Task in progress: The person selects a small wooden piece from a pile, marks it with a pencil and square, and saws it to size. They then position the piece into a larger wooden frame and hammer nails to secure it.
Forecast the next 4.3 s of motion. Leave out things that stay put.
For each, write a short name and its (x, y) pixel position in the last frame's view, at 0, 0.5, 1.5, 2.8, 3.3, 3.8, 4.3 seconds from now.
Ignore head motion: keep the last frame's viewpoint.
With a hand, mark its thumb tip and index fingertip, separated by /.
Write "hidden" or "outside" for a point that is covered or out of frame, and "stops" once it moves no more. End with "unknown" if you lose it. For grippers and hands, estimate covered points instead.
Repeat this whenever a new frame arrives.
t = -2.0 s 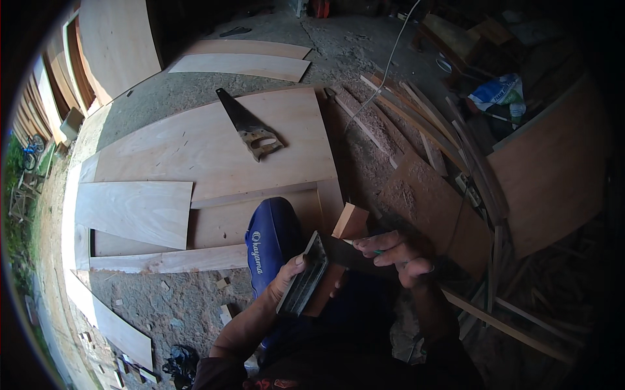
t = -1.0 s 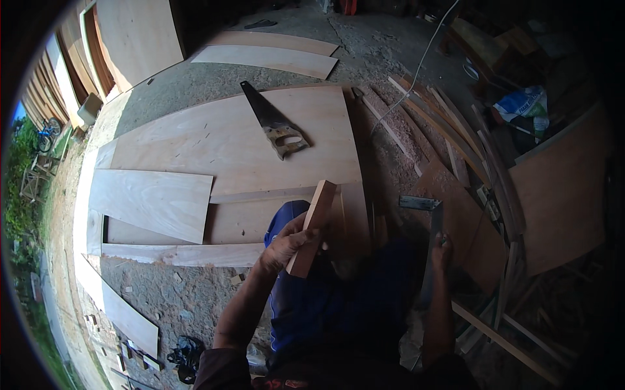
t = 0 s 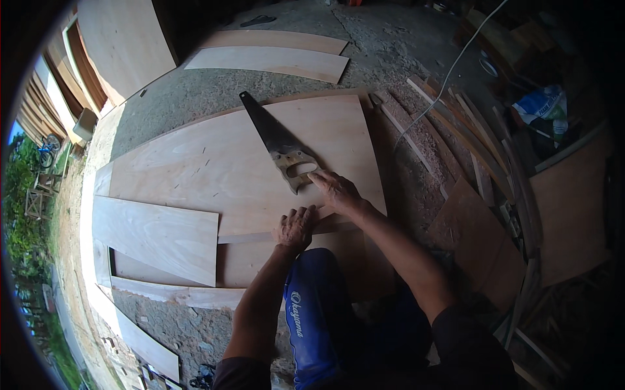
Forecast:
small wooden block: (314, 215) (327, 212) (382, 214) (375, 212) (374, 220) stops
hand saw: (279, 144) (310, 139) (443, 269) (435, 277) (436, 280) (435, 279) (430, 281)
left hand: (311, 223)/(313, 206) (315, 225)/(320, 207) (382, 217)/(387, 202) (383, 202)/(377, 197) (389, 205)/(382, 196) (390, 220)/(381, 209) (389, 212)/(378, 188)
right hand: (322, 192)/(312, 174) (338, 182)/(327, 149) (424, 323)/(434, 308) (419, 334)/(434, 317) (422, 335)/(433, 320) (422, 332)/(436, 314) (417, 332)/(432, 315)

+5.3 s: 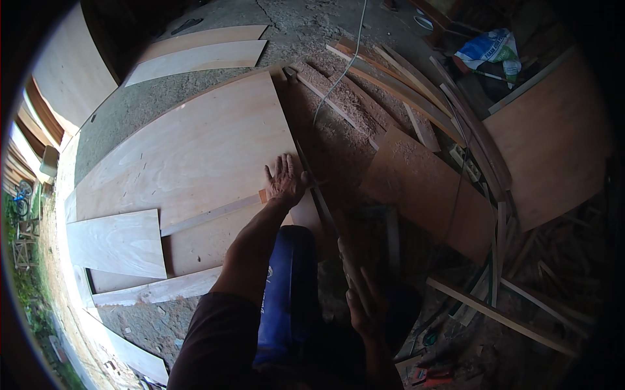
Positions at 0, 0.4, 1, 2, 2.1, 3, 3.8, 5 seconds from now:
hand saw: (335, 229) (334, 230) (340, 243) (345, 248) (332, 223) (350, 260) (338, 240) (327, 198)
right hand: (352, 292)/(363, 269) (352, 291)/(363, 268) (359, 308)/(368, 286) (361, 315)/(370, 291) (347, 280)/(355, 257) (364, 317)/(370, 297) (354, 301)/(364, 279) (343, 264)/(349, 243)

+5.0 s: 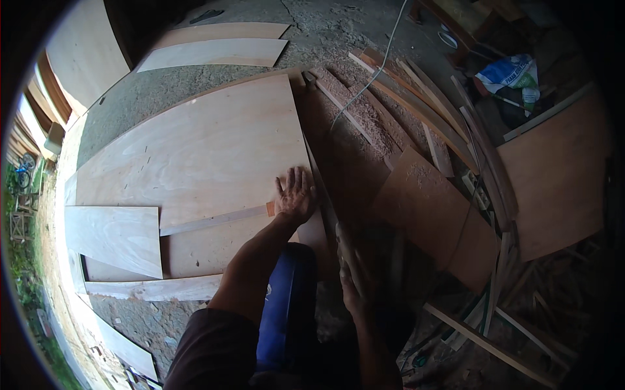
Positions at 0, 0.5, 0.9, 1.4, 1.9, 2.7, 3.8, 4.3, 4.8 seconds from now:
hand saw: (334, 219) (323, 203) (334, 225) (328, 209) (325, 207) (347, 286) (326, 212) (326, 207) (321, 207)
right hand: (344, 288)/(353, 267) (332, 245)/(343, 224) (341, 282)/(351, 264) (335, 259)/(345, 241) (338, 257)/(348, 243) (352, 330)/(356, 307) (332, 261)/(343, 243) (338, 257)/(348, 249) (330, 250)/(342, 236)

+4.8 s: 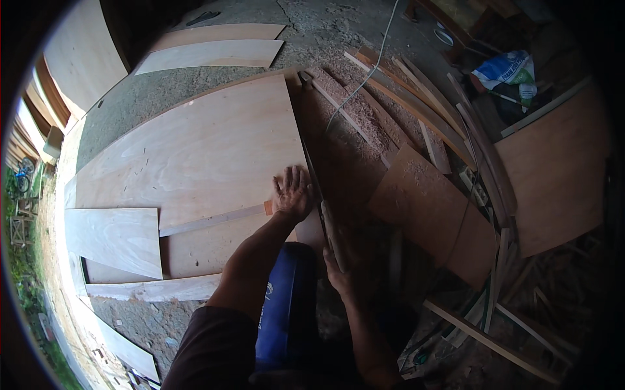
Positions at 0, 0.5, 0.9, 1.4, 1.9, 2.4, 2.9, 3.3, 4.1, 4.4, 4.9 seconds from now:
hand saw: (323, 204) (323, 204) (341, 226) (332, 219) (332, 217) (328, 212) (326, 205) (335, 235) (340, 256) (336, 228) (340, 249)
right hand: (332, 248)/(345, 233) (330, 246)/(346, 233) (347, 275)/(352, 268) (342, 276)/(355, 265) (342, 265)/(348, 257) (338, 267)/(349, 251) (338, 255)/(348, 247) (342, 287)/(346, 277) (346, 306)/(355, 289) (344, 282)/(352, 266) (348, 295)/(355, 279)

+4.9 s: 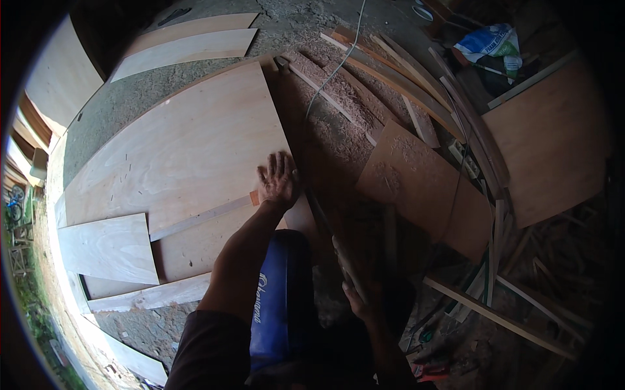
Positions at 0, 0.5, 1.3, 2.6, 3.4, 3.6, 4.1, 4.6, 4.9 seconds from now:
small wooden block: (279, 189) (273, 191) (217, 227) (217, 240) (227, 239) (229, 236) (232, 234) (227, 233) (225, 235)
hand saw: (330, 234) (382, 195) (387, 188) stops
left hand: (294, 174)/(284, 155) (295, 172)/(284, 154) (199, 197)/(220, 196) (210, 229)/(218, 231) (221, 225)/(229, 229) (224, 223)/(232, 227) (227, 219)/(233, 229) (229, 224)/(230, 233) (226, 228)/(228, 237)
right hand: (343, 281)/(348, 263) (392, 255)/(396, 238) (294, 225)/(286, 208) (290, 206)/(294, 185) (289, 203)/(293, 183) (276, 207)/(281, 192) (247, 256)/(248, 253) (345, 260)/(344, 246) (358, 306)/(363, 301)

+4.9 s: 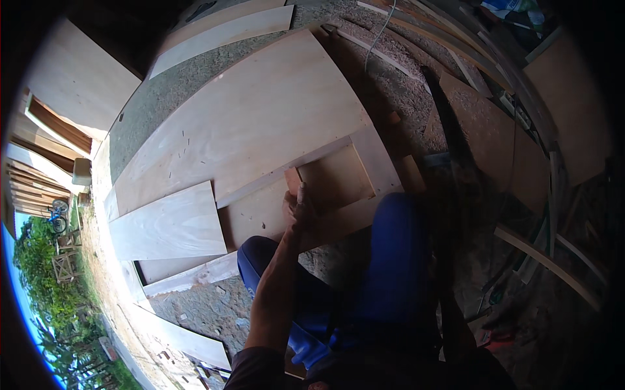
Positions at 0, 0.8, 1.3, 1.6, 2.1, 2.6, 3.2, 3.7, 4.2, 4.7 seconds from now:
small wooden block: (300, 193) (309, 187) (310, 187) (310, 188) (309, 188) (311, 187) stops
green-handled hammer: hidden (464, 221) (360, 237) (354, 252) (344, 234) (343, 223) (335, 204) (338, 218) (333, 182) (307, 169)
left hand: (301, 185)/(303, 196) (313, 181)/(306, 190) (314, 179)/(305, 190) (314, 178)/(305, 191) (313, 179)/(305, 191) (314, 176)/(306, 188) (304, 177)/(305, 189) (307, 175)/(309, 190) (315, 181)/(297, 183) (325, 189)/(290, 179)
right hand: (433, 265)/(437, 259) (458, 243)/(454, 239) (374, 228)/(371, 222) (362, 249)/(363, 236) (353, 236)/(359, 223) (352, 227)/(363, 213) (336, 224)/(341, 220) (343, 238)/(347, 234) (335, 205)/(338, 200) (318, 191)/(309, 171)

